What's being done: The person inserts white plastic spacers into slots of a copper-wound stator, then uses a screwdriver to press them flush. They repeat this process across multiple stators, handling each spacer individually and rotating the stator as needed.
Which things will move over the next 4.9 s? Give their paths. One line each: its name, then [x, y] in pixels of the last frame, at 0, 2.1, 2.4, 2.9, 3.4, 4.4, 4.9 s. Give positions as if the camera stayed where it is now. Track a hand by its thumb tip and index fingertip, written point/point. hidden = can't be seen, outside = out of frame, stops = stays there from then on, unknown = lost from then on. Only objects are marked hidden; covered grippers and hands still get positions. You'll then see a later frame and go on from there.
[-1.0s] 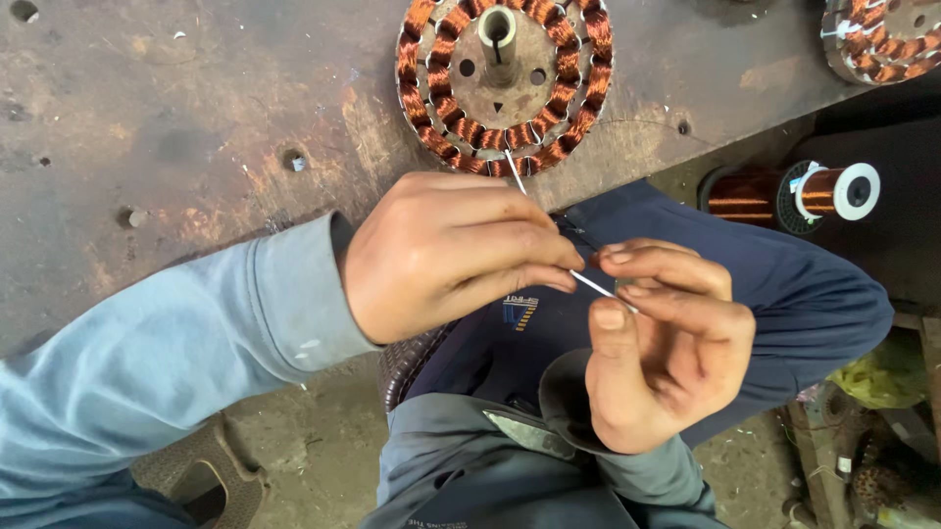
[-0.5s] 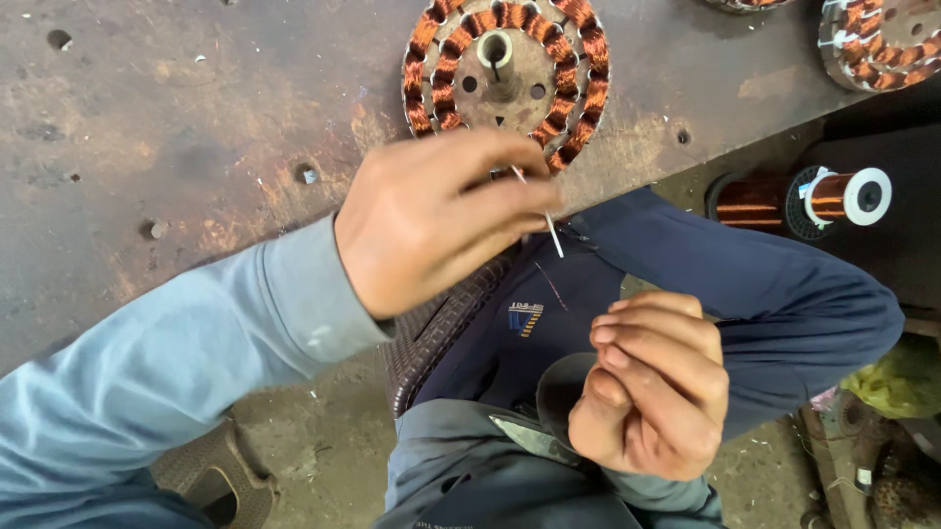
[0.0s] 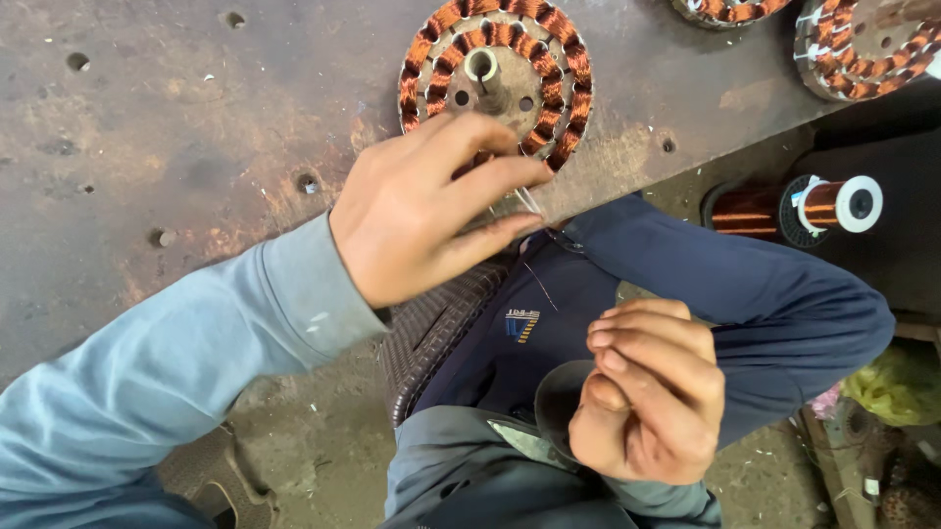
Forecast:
thin white plastic sleeve: [528, 200] [499, 196] hidden hidden hidden hidden hidden
thin white plastic sleeve: hidden hidden [767, 28] [626, 222] [624, 205] [670, 218] [578, 234]
left hand: [529, 231]/[533, 183] [481, 204]/[527, 154] [486, 191]/[516, 159] [502, 233]/[497, 118] [508, 247]/[528, 186] [507, 256]/[535, 185] [508, 254]/[522, 165]
right hand: [584, 381]/[608, 351] outside [728, 62]/[763, 46] [606, 227]/[621, 213] [636, 200]/[640, 202] [668, 215]/[694, 215] [567, 239]/[597, 224]

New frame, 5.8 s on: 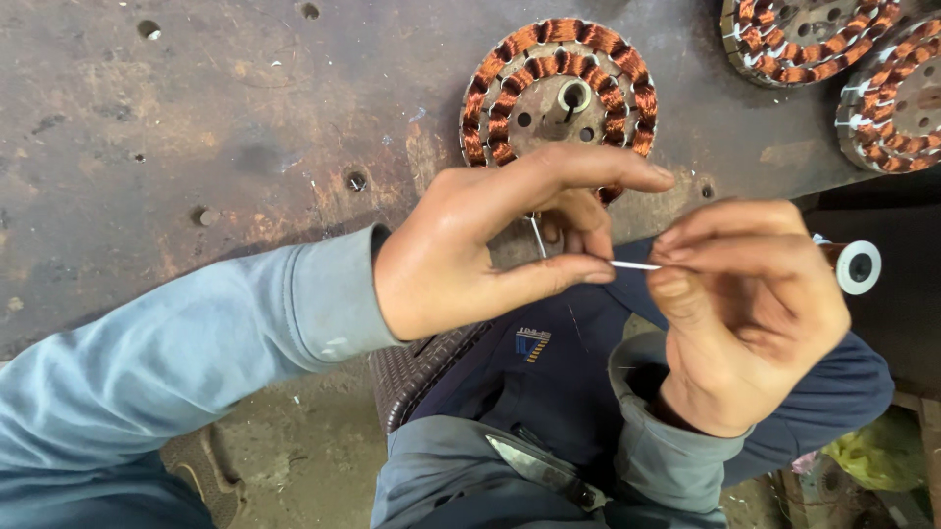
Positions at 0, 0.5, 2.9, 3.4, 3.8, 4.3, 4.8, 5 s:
copper-wound stator with shaft: [559, 112] [559, 112] hidden hidden hidden [554, 156] [559, 147] [563, 147]
black-handled screwdriver: hidden hidden hidden hidden [575, 484] [785, 432] [676, 299] [679, 299]
thin white plastic sleeve: [632, 266] [617, 232] hidden hidden hidden hidden hidden hidden
left hand: [599, 273]/[646, 167] [582, 290]/[611, 251] unknown
right hand: [661, 264]/[696, 261] [710, 330]/[735, 318] outside/[539, 523] [505, 459]/[519, 459] [543, 501]/[566, 480] [784, 449]/[807, 407] [688, 314]/[726, 314] [690, 301]/[722, 316]

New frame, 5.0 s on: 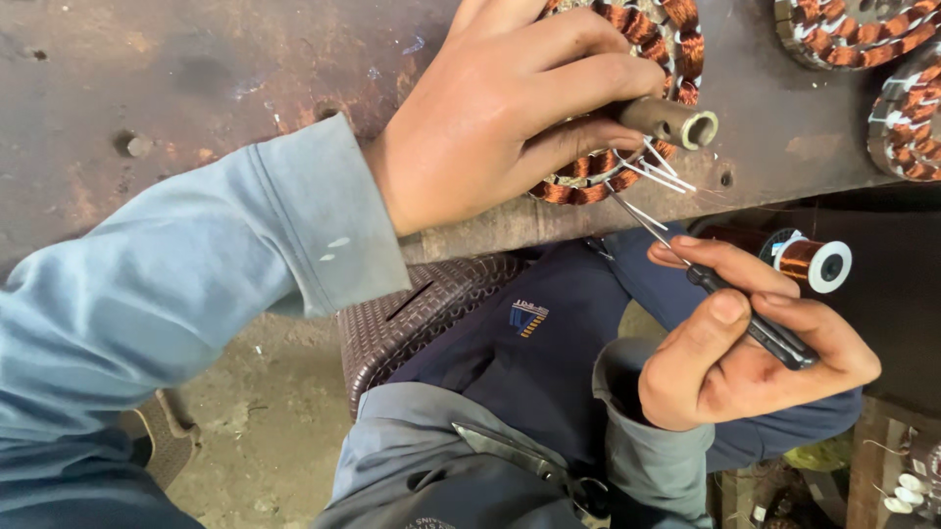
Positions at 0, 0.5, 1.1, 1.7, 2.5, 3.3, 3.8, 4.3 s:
copper-wound stator with shaft: [609, 100] [604, 105] [606, 100] [619, 99] [633, 97] [642, 88] [668, 92] [655, 99]
black-handled screwdriver: [716, 285] [698, 276] [717, 259] [567, 283] [568, 280] [586, 259] [738, 342] [759, 141]
left hand: [600, 143]/[626, 90] [591, 147]/[630, 92] [600, 143]/[630, 86] [606, 139]/[643, 83] [626, 134]/[659, 86] [640, 120]/[679, 67] [660, 241]/[691, 189] [636, 224]/[656, 201]
right hand: [733, 288]/[760, 307] [698, 273]/[752, 303] [729, 286]/[719, 258] [517, 304]/[550, 299] [525, 287]/[555, 283] [529, 281]/[566, 269] [719, 296]/[728, 290] [744, 126]/[807, 81]

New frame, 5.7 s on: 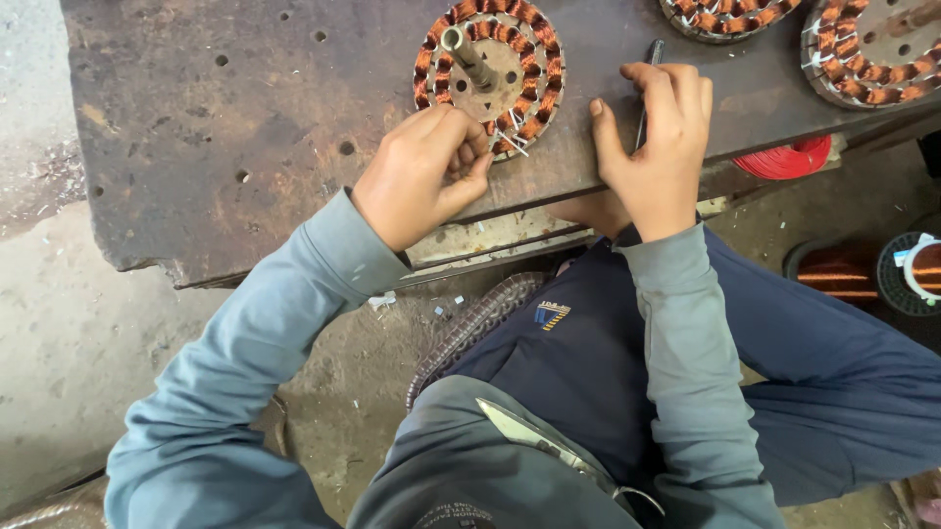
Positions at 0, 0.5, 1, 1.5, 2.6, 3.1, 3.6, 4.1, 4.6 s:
small white insulation piece: hidden hidden hidden hidden [532, 238] [543, 263] [545, 260] [504, 241] [452, 252]
left hand: [487, 167]/[471, 148] [485, 166]/[479, 144] [480, 161]/[472, 136] [477, 165]/[485, 129] [515, 257]/[513, 225] [532, 283]/[517, 268] [532, 279]/[516, 260] [494, 266]/[478, 245] [432, 275]/[426, 277]
right hand: [607, 110]/[627, 79] [634, 100]/[657, 71] [504, 190]/[507, 156] [492, 172]/[497, 136] [545, 256]/[544, 214] [557, 281]/[560, 263] [562, 272]/[580, 237] [534, 255]/[546, 218] [463, 258]/[463, 238]

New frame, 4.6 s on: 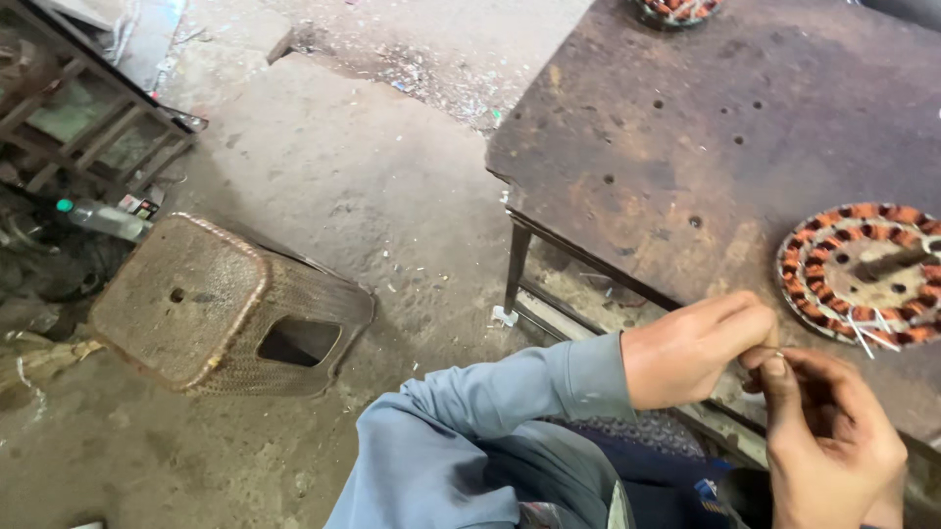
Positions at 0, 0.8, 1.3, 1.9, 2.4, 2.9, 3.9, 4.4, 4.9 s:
copper-wound stator with shaft: [868, 273] [868, 273] [868, 273] [868, 273] [868, 273] [893, 273] [879, 276] [874, 278] [873, 260]
small white insulation piece: [776, 354] [903, 404] [852, 347] [889, 327] [914, 320] [879, 313] hidden hidden hidden
left hand: [742, 352]/[749, 349] [908, 301]/[910, 291] [875, 287]/[862, 280] [834, 345]/[812, 341] [830, 360]/[810, 351] [843, 317]/[874, 291] [809, 319]/[872, 312] [808, 327]/[873, 317] [825, 317]/[882, 303]
right hand: [769, 365]/[783, 353] [904, 422]/[922, 433] [850, 365]/[869, 372] [863, 344]/[902, 345] [901, 322]/[929, 334] [876, 334]/[898, 334] [855, 347]/[853, 352] [857, 348]/[841, 362] [880, 367]/[869, 341]

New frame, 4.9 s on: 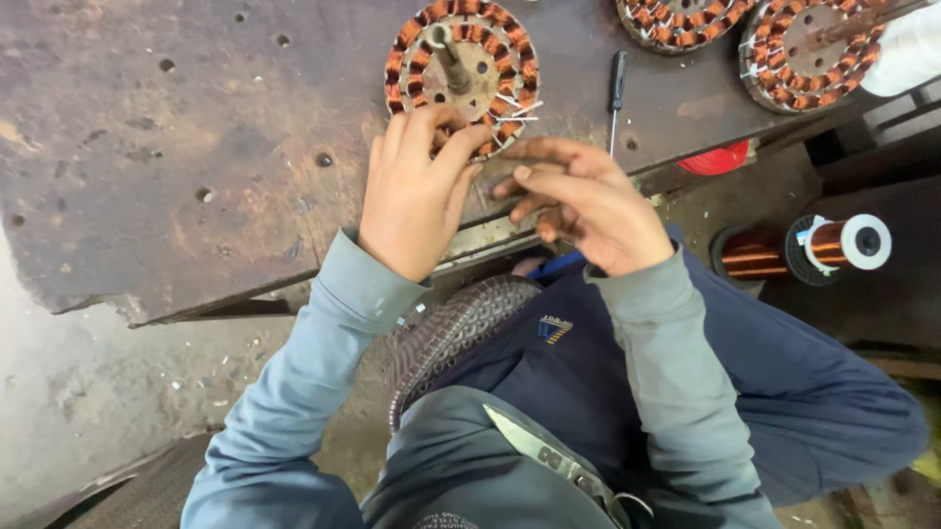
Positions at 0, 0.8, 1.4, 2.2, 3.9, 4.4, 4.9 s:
left hand: [471, 169]/[482, 129] [473, 125]/[473, 90] [476, 128]/[471, 110] unknown
right hand: [530, 171]/[511, 153] [525, 165]/[501, 136] [498, 182]/[497, 134] [547, 170]/[544, 136] [544, 158]/[536, 125] [550, 164]/[544, 136] [539, 152]/[541, 138]

